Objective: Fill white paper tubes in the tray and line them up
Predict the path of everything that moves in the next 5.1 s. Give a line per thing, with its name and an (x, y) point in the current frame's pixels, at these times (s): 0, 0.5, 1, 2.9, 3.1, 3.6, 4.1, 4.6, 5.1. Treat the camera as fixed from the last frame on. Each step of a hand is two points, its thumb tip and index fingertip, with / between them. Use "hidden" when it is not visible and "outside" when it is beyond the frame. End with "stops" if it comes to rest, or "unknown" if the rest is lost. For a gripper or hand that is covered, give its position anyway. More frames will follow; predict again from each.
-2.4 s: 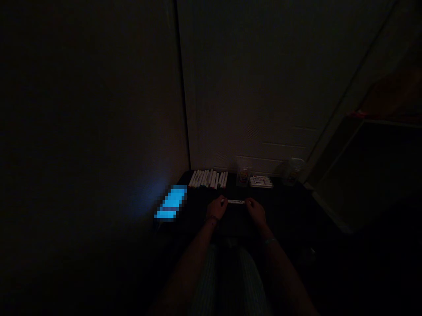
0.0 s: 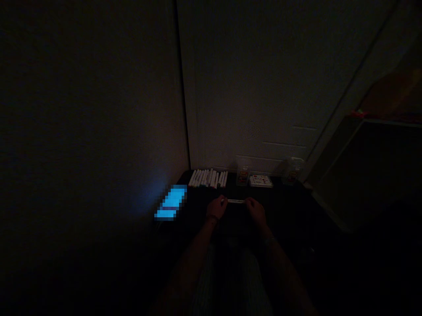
white paper tube: (235, 201) (235, 202) (235, 202) (246, 189) (228, 202) (232, 199) stops
left hand: (227, 200)/(226, 201) (227, 200)/(226, 201) (226, 199)/(225, 201) (230, 198)/(230, 197) (220, 194)/(219, 190) (222, 194)/(224, 197) stops
right hand: (248, 201)/(245, 202) (247, 201)/(244, 202) (248, 201)/(245, 202) (250, 197)/(245, 193) (238, 200)/(235, 201) (246, 196)/(242, 195) (246, 196)/(242, 199) stops

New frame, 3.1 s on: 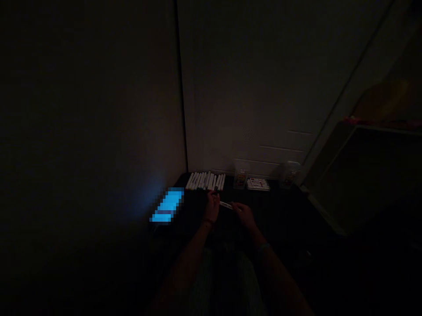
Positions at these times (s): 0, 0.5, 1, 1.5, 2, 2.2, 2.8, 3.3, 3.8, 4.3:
left hand: (218, 197)/(217, 193) (219, 198)/(222, 200) stops
right hand: (236, 204)/(232, 204) (244, 199)/(240, 199) (244, 200)/(240, 202) stops

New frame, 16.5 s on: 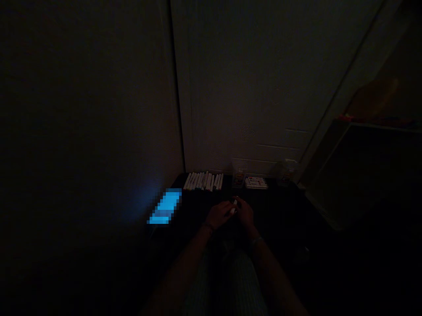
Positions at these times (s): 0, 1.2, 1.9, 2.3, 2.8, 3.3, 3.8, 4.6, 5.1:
white paper tube: (234, 206) (234, 207) (234, 201) (236, 200) (241, 196) (225, 199) stops
left hand: (233, 213)/(237, 207) (234, 212)/(239, 206) (230, 206)/(232, 199) (229, 208)/(231, 202) (229, 207)/(229, 200) (225, 207)/(226, 194) (223, 209)/(228, 196) stops
right hand: (237, 206)/(234, 197) (236, 207)/(234, 199) (244, 200)/(242, 192) (246, 197)/(252, 191) (252, 198)/(251, 194) (227, 206)/(223, 199) (226, 208)/(223, 203) (225, 209)/(225, 202) (226, 209)/(228, 199)

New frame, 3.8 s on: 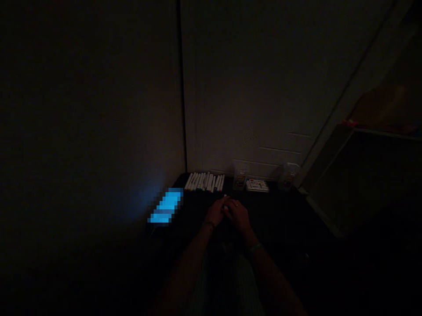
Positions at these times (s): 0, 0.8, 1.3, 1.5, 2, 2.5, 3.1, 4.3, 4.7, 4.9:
white paper tube: (226, 203) (226, 203) (226, 204) (227, 204) (225, 202) (247, 178) (243, 169) hidden hidden hidden
left hand: (223, 211)/(229, 198) (223, 211)/(230, 199) (224, 211)/(231, 199) (224, 211)/(230, 198) (224, 209)/(229, 198) (228, 206)/(224, 192) (226, 203)/(225, 200) (219, 197)/(222, 204) stops
right hand: (226, 210)/(224, 205) (226, 211)/(226, 203) (227, 211)/(229, 201) (227, 211)/(229, 201) (226, 211)/(225, 205) (260, 182)/(258, 178) (248, 158)/(250, 160) (221, 192)/(221, 187) (225, 192)/(226, 191) (225, 195)/(226, 191)

